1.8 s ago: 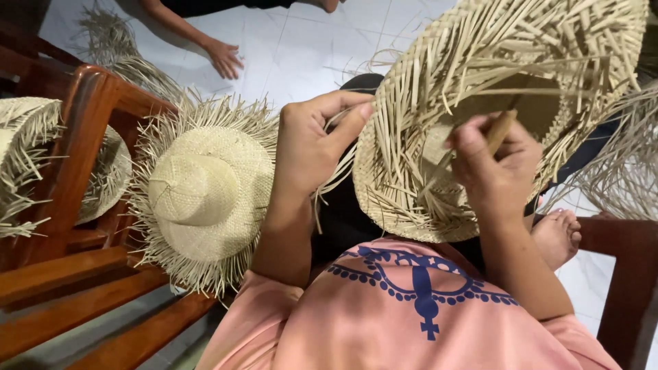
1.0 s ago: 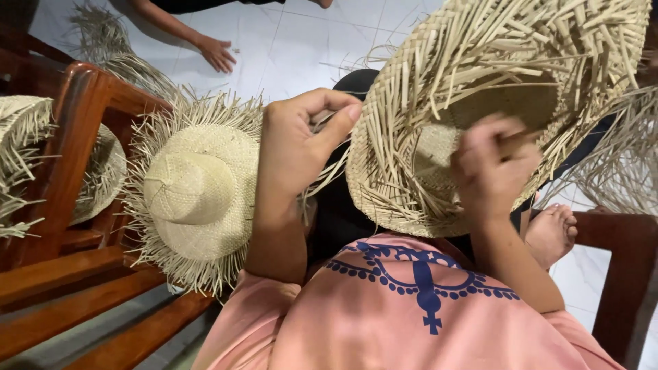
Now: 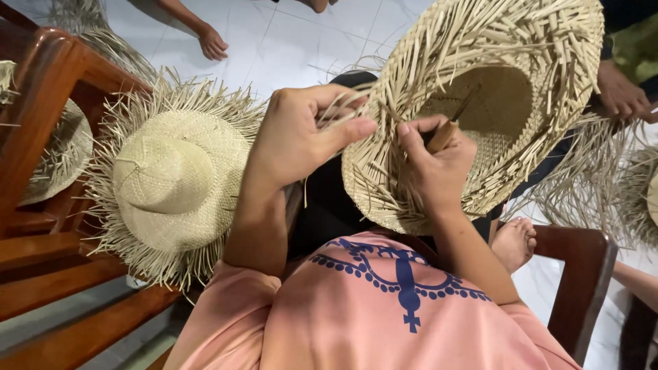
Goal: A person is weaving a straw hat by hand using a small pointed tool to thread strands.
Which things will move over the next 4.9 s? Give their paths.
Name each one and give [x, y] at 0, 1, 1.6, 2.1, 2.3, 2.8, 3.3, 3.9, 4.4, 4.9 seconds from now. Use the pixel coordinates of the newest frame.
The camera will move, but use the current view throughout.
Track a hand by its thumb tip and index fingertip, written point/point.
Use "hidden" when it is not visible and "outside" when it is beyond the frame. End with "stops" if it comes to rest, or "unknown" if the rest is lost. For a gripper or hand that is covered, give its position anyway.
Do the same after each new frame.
wooden-handled weaving tool: [448, 129] [396, 131] [395, 130] [396, 130] [395, 132] [392, 132] [393, 131] [390, 134] [392, 126] [398, 125]
left hand: [371, 124]/[367, 108] [372, 91]/[375, 86] [370, 87]/[377, 91] [370, 86]/[377, 88] [373, 88]/[375, 81] [370, 87]/[374, 94] [370, 86]/[374, 89] [373, 88]/[373, 98] [376, 87]/[380, 94] [380, 90]/[386, 90]
right hand: [402, 123]/[402, 128] [400, 162]/[407, 130] [403, 157]/[406, 128] [398, 161]/[406, 130] [399, 162]/[405, 131] [394, 160]/[404, 130] [396, 160]/[406, 130] [395, 173]/[397, 132] [393, 157]/[404, 127] [402, 160]/[410, 122]

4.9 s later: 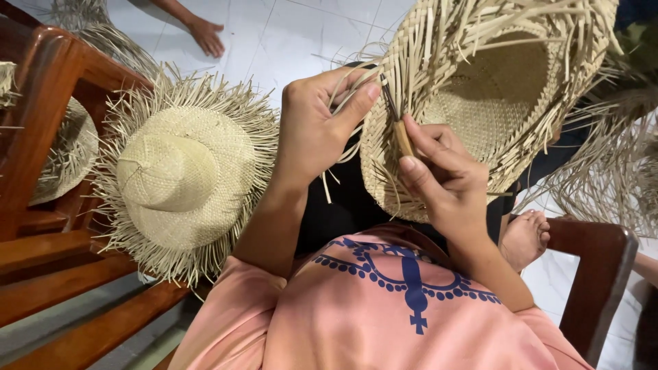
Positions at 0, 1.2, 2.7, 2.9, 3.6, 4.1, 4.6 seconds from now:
wooden-handled weaving tool: [399, 123] [394, 130] [392, 121] [388, 121] [385, 123] [379, 143] [368, 126]
left hand: [377, 87]/[385, 86] [377, 102]/[377, 94] [361, 83]/[361, 82] [365, 85]/[365, 86] [365, 85]/[371, 85] [362, 101]/[354, 106] [324, 64]/[306, 79]
right hand: [403, 160]/[411, 120] [401, 152]/[403, 125] [400, 148]/[405, 118] [396, 148]/[401, 120] [395, 149]/[399, 122] [391, 159]/[380, 139] [372, 150]/[360, 113]

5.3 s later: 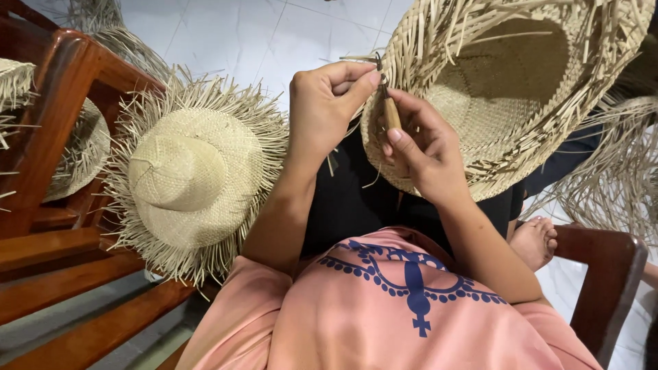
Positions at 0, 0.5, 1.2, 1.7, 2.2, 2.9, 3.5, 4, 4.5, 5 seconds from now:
unfinished woven straw hat: [502, 77] [487, 75] [485, 73] [486, 73] [486, 71] [484, 80] [481, 84] [482, 93] stops
wooden-handled weaving tool: [389, 103] [401, 147] [403, 154] [423, 141] [438, 108] [425, 118] [441, 152] [448, 139] [449, 140] [490, 123]
left hand: [377, 76]/[377, 68] [374, 73]/[379, 68] [371, 63]/[372, 77] [373, 65]/[377, 53] [377, 78]/[379, 59] [379, 80]/[378, 58] [366, 72]/[360, 64] [359, 84]/[365, 69] [352, 82]/[362, 59] [357, 81]/[361, 61]
right hand: [391, 130]/[389, 92] [401, 167]/[399, 122] [407, 172]/[404, 134] [415, 161]/[417, 131] [406, 105]/[432, 134] [392, 124]/[409, 139] [413, 160]/[425, 140] [415, 143]/[419, 141] [417, 140]/[421, 140] [457, 100]/[452, 102]

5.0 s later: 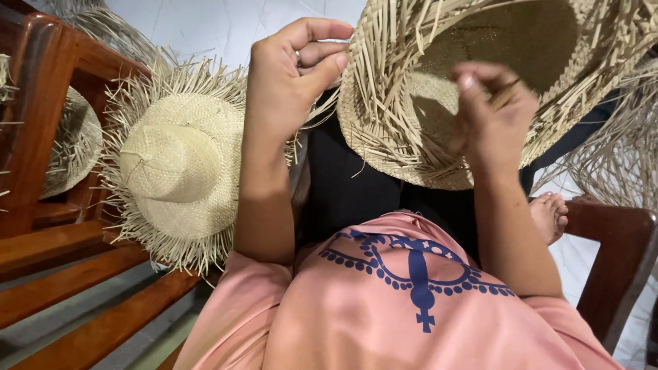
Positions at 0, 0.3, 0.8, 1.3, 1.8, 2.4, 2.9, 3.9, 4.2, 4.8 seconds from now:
unfinished woven straw hat: [491, 67] [495, 63] [502, 55] [501, 53] [499, 55] [495, 54] [504, 83] [493, 75] stops
wooden-handled weaving tool: [499, 100] [510, 56] [489, 45] [491, 47] [492, 42] [516, 67] [451, 143] [460, 110] [404, 128] [410, 120]
left hand: [346, 58]/[350, 35] [342, 58]/[346, 28] [352, 64]/[356, 32] [362, 68]/[367, 34] [375, 77]/[372, 43] [373, 67]/[373, 65] [381, 70]/[387, 58] [368, 78]/[375, 78] [373, 82]/[372, 90] [370, 81]/[376, 71]
right hand: [461, 75]/[455, 76] [465, 27]/[468, 17] [441, 27]/[436, 23] [441, 29]/[448, 31] [446, 18]/[446, 27] [460, 48]/[463, 51] [388, 135]/[406, 130] [407, 104]/[417, 105] [406, 155]/[418, 116] [419, 142]/[421, 115]

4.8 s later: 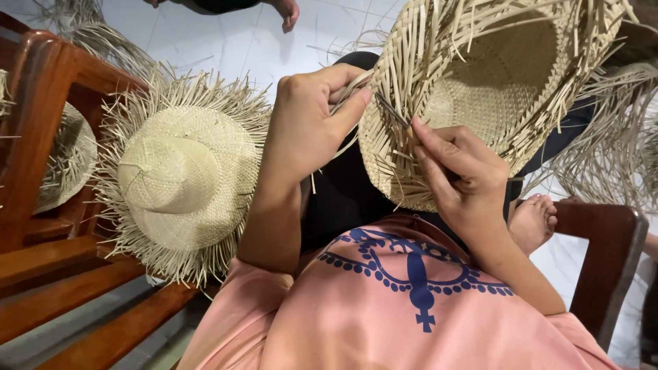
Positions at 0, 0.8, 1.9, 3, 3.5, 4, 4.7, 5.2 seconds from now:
unfinished woven straw hat: [485, 82] [486, 80] [487, 75] [490, 74] [493, 75] [491, 71] [497, 83] [504, 87]
wooden-handled weaving tool: [408, 127] [403, 123] [410, 117] [401, 115] [399, 111] [396, 117] [372, 114] [381, 118]
left hand: [370, 92]/[375, 83] [376, 88]/[378, 92] [378, 91]/[375, 107] [371, 98]/[378, 108] [358, 86]/[358, 88] [344, 92]/[352, 94] [335, 96]/[342, 85] [337, 110]/[354, 121]
right hand: [417, 148]/[418, 123] [409, 144]/[415, 122] [420, 131]/[417, 110] [406, 118]/[405, 102] [403, 118]/[406, 105] [405, 125]/[404, 115] [373, 124]/[379, 109] [381, 128]/[384, 112]

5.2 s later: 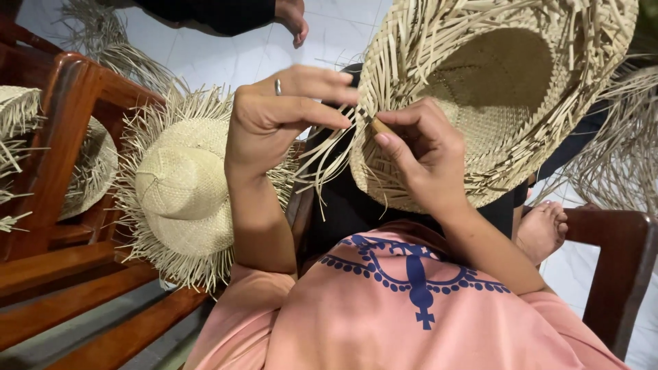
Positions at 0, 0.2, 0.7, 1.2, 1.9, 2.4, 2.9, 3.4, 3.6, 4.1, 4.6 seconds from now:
unfinished woven straw hat: [491, 90] [493, 91] [496, 88] [496, 90] [497, 85] [504, 83] [508, 86] [494, 84] [495, 84] [490, 85] [490, 87]
wooden-handled weaving tool: [376, 123] [377, 123] [379, 123] [381, 122] [384, 107] [389, 106] [407, 130] [418, 157] [423, 166] [434, 167] [445, 168]
left hand: [330, 115]/[347, 126] [330, 122]/[332, 128] [336, 93]/[341, 92] [359, 93]/[342, 80] [330, 72]/[323, 89] [370, 87]/[381, 80] [379, 85]/[387, 85] [371, 84]/[372, 64] [372, 82]/[372, 62] [368, 80]/[370, 71] [375, 92]/[380, 82]
right hand: [376, 133]/[379, 118] [376, 132]/[379, 117] [383, 132]/[383, 118] [385, 131]/[385, 116] [383, 117]/[391, 104] [406, 112]/[392, 94] [403, 143]/[398, 105] [419, 172]/[415, 133] [423, 181]/[418, 141] [424, 187]/[420, 156] [423, 169]/[446, 131]

